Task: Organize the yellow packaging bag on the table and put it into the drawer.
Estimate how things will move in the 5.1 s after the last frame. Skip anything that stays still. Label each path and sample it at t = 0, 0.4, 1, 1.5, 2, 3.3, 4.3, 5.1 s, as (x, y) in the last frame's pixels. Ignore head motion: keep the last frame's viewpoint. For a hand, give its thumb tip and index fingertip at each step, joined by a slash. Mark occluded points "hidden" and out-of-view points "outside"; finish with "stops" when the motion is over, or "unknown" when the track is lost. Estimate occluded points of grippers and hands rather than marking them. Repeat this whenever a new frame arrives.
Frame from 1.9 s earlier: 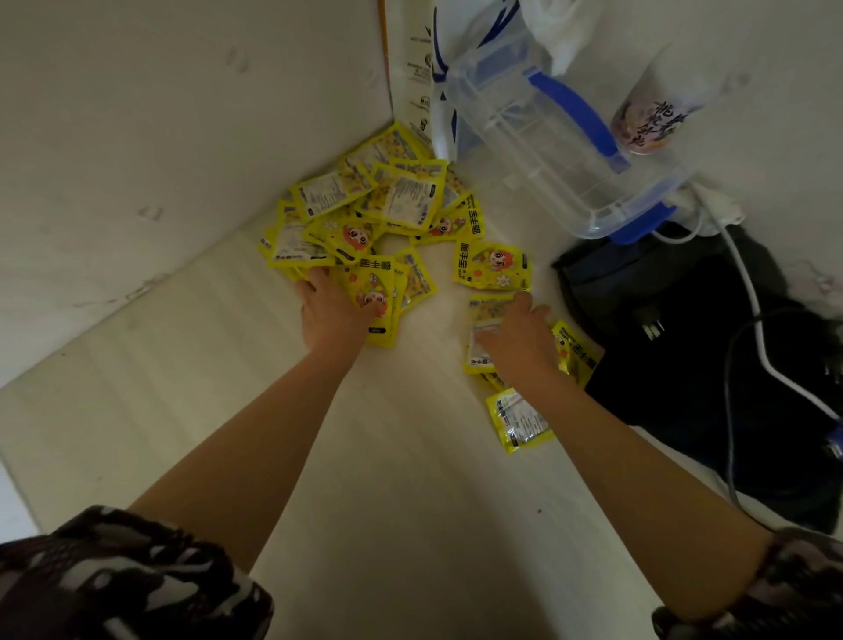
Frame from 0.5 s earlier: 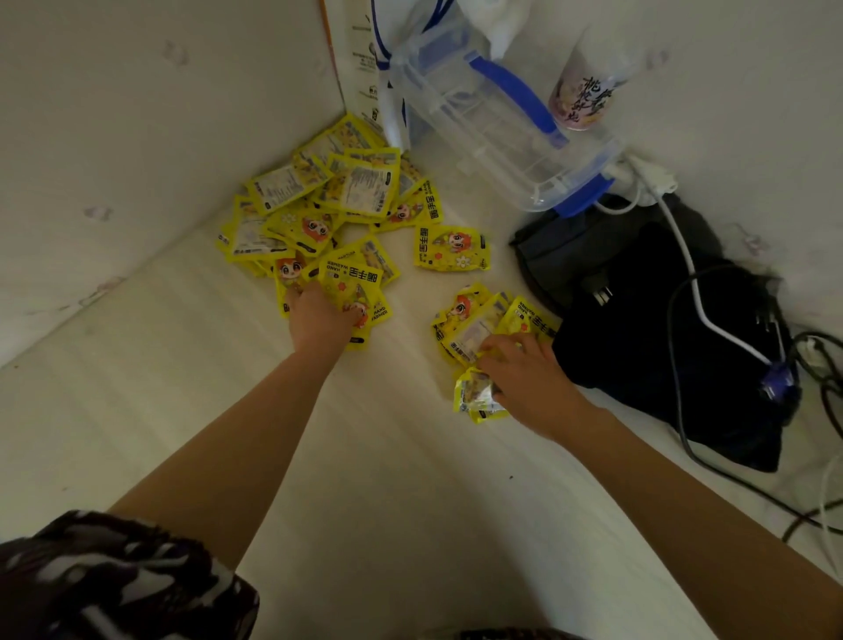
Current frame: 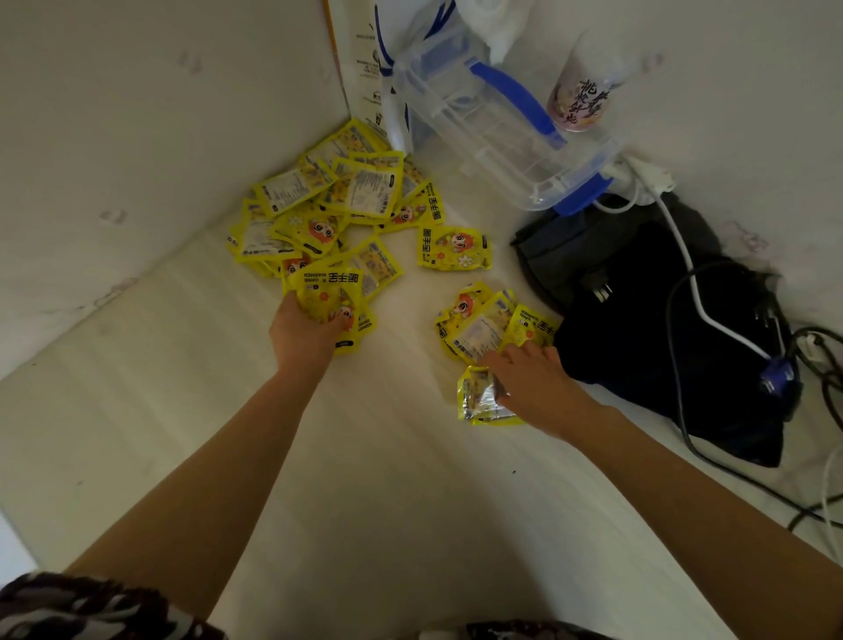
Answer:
bunch of yellow packets: (331, 306) (350, 302) (366, 267) (375, 276) (393, 307) (383, 472) outside outside
bunch of yellow packets: (486, 395) (498, 397) (506, 370) (513, 368) (495, 350) (472, 513) outside outside
left hand: (351, 314)/(321, 299) (365, 318)/(339, 284) (378, 276)/(350, 249) (383, 285)/(355, 235) (400, 315)/(377, 290) (399, 493)/(384, 458) outside outside
right hand: (499, 387)/(484, 359) (511, 388)/(502, 380) (530, 344)/(494, 336) (525, 341)/(487, 328) (504, 335)/(490, 314) (482, 512)/(487, 489) outside outside

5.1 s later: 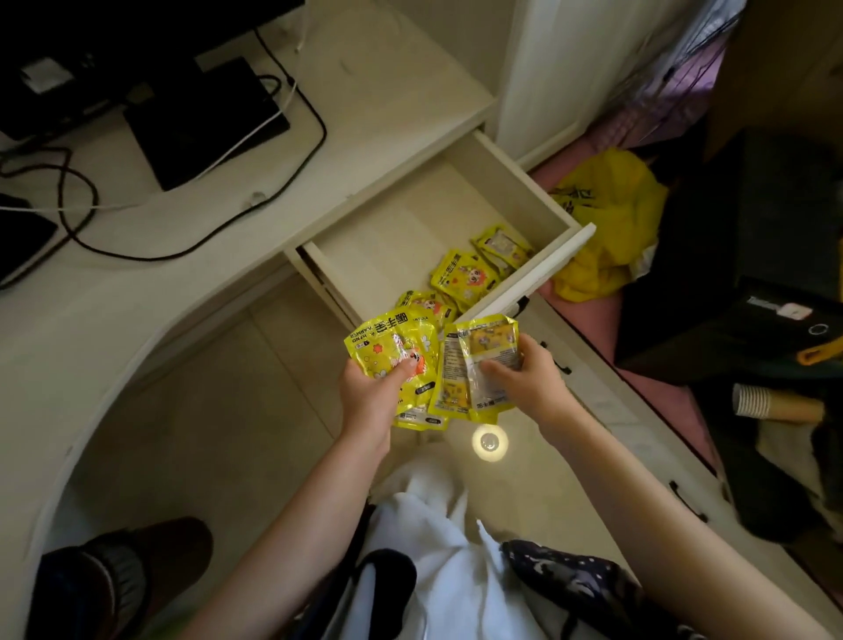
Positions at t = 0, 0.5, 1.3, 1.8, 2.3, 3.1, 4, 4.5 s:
bunch of yellow packets: (398, 363) (420, 282) (429, 257) (414, 260) (410, 259) (410, 259) (410, 259) hidden
bunch of yellow packets: (477, 367) (494, 268) (487, 234) (467, 237) (467, 232) (467, 232) hidden hidden
left hand: (417, 362)/(390, 348) (439, 267)/(414, 260) (446, 232)/(429, 242) (431, 262)/(415, 269) (432, 285)/(418, 289) (389, 428)/(378, 424) outside outside
right hand: (484, 360)/(486, 343) (497, 261)/(497, 248) (494, 223)/(485, 222) (487, 230)/(486, 226) (508, 222)/(506, 227) (410, 348)/(395, 345) (116, 547)/(113, 535) outside

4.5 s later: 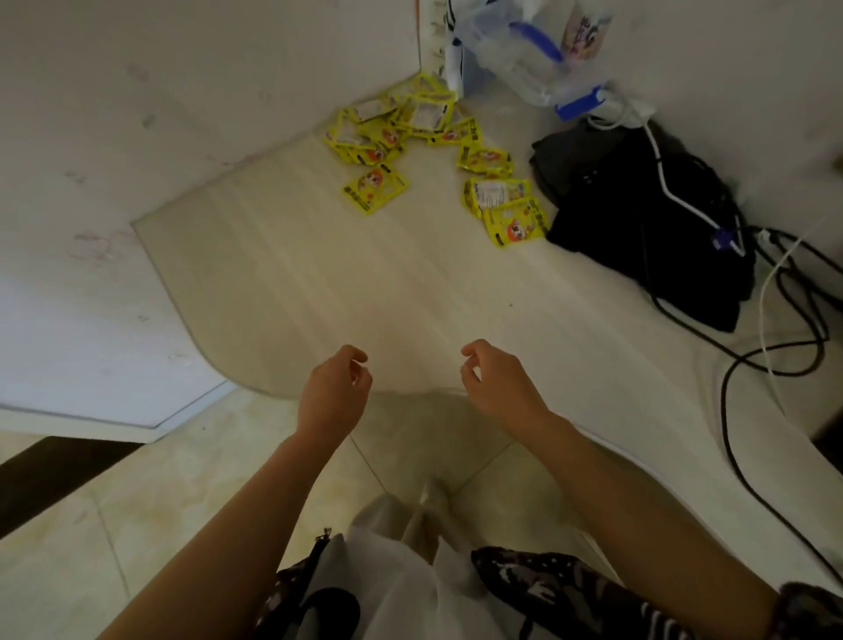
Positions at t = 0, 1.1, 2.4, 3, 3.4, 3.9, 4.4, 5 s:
bunch of yellow packets: (374, 187) (382, 180) (380, 174) (392, 141) (393, 149) (369, 139) (352, 128) (354, 148)
bunch of yellow packets: (506, 211) (498, 210) (493, 209) (490, 197) (488, 199) (482, 196) (490, 198) (486, 204)
left hand: (362, 364)/(364, 355) (371, 184)/(366, 167) (381, 166)/(369, 168) (389, 138)/(373, 126) (382, 144)/(374, 135) (374, 143)/(363, 118) (353, 125)/(344, 128) (354, 149)/(344, 153)
right hand: (466, 359)/(463, 346) (523, 241)/(509, 214) (492, 224)/(483, 206) (490, 197)/(486, 172) (487, 200)/(489, 172) (479, 194)/(481, 177) (492, 191)/(488, 172) (484, 199)/(489, 180)

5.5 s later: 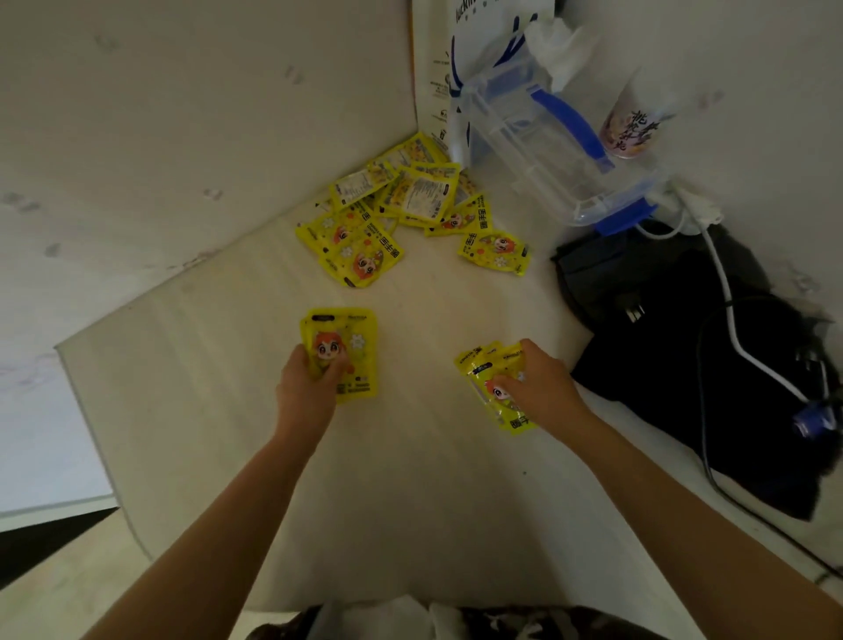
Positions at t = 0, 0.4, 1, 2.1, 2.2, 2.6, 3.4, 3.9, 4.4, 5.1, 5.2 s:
bunch of yellow packets: (340, 352) (365, 429) (352, 574) outside outside outside outside outside outside outside outside
bunch of yellow packets: (501, 384) (508, 445) (466, 639) outside outside outside outside outside outside outside outside
left hand: (348, 354)/(339, 351) (367, 430)/(359, 425) (351, 566)/(358, 562) outside outside outside outside outside outside outside outside
right hand: (495, 377)/(510, 370) (508, 430)/(513, 418) outside/(477, 639) outside outside outside outside outside outside outside outside

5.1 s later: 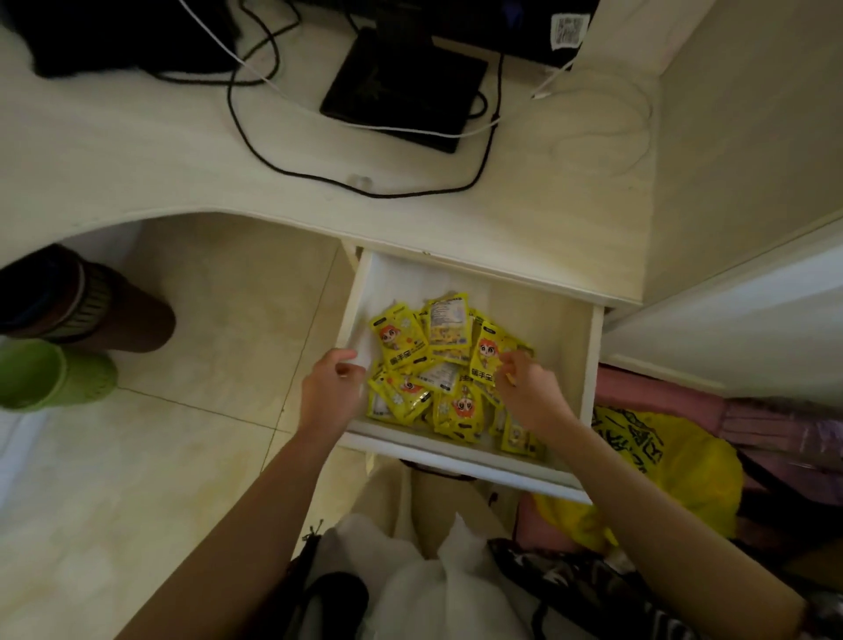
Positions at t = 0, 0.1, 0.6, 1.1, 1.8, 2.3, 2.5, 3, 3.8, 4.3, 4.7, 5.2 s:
left hand: (360, 368)/(360, 356) (344, 380)/(346, 366) (174, 437)/(184, 419) outside outside outside outside outside outside outside outside outside
right hand: (500, 368)/(501, 357) (476, 373)/(478, 356) (277, 391)/(291, 380) (99, 377)/(121, 357) outside outside outside outside outside outside outside outside

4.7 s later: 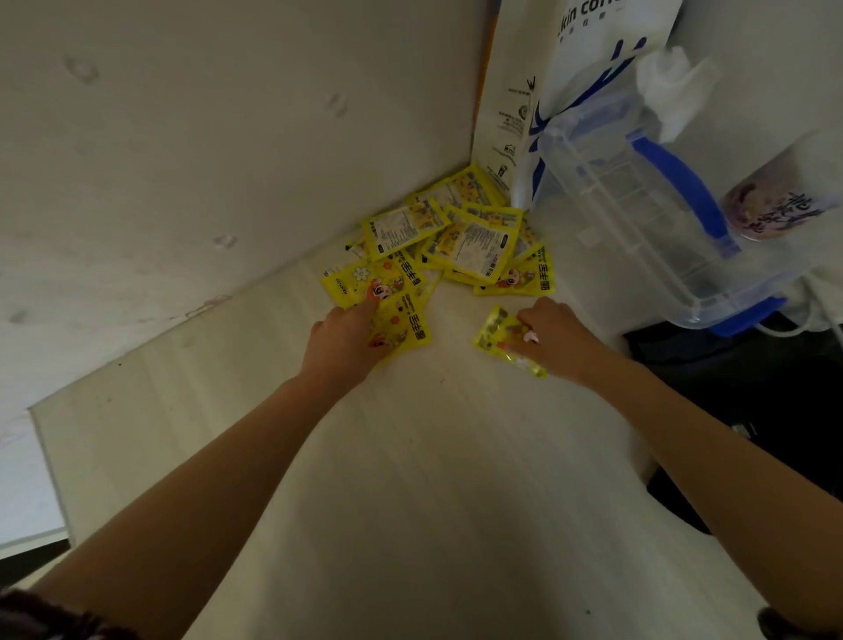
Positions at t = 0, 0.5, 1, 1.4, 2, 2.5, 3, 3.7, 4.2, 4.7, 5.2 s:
bunch of yellow packets: (398, 326) (394, 287) (393, 309) (375, 301) (363, 269) (360, 334) (369, 474) (350, 604) outside outside outside
bunch of yellow packets: (512, 340) (461, 228) (466, 263) (491, 291) (498, 266) (507, 315) (523, 455) outside outside outside outside
left hand: (392, 339)/(375, 304) (387, 302)/(359, 266) (381, 329)/(365, 303) (369, 332)/(353, 287) (368, 281)/(347, 272) (367, 348)/(348, 340) (382, 484)/(367, 472) (350, 639)/(349, 610) outside outside outside
right hand: (499, 346)/(526, 345) (453, 232)/(475, 237) (459, 276)/(473, 251) (482, 281)/(507, 268) (500, 253)/(508, 255) (514, 301)/(524, 309) (530, 442)/(537, 439) outside outside outside outside

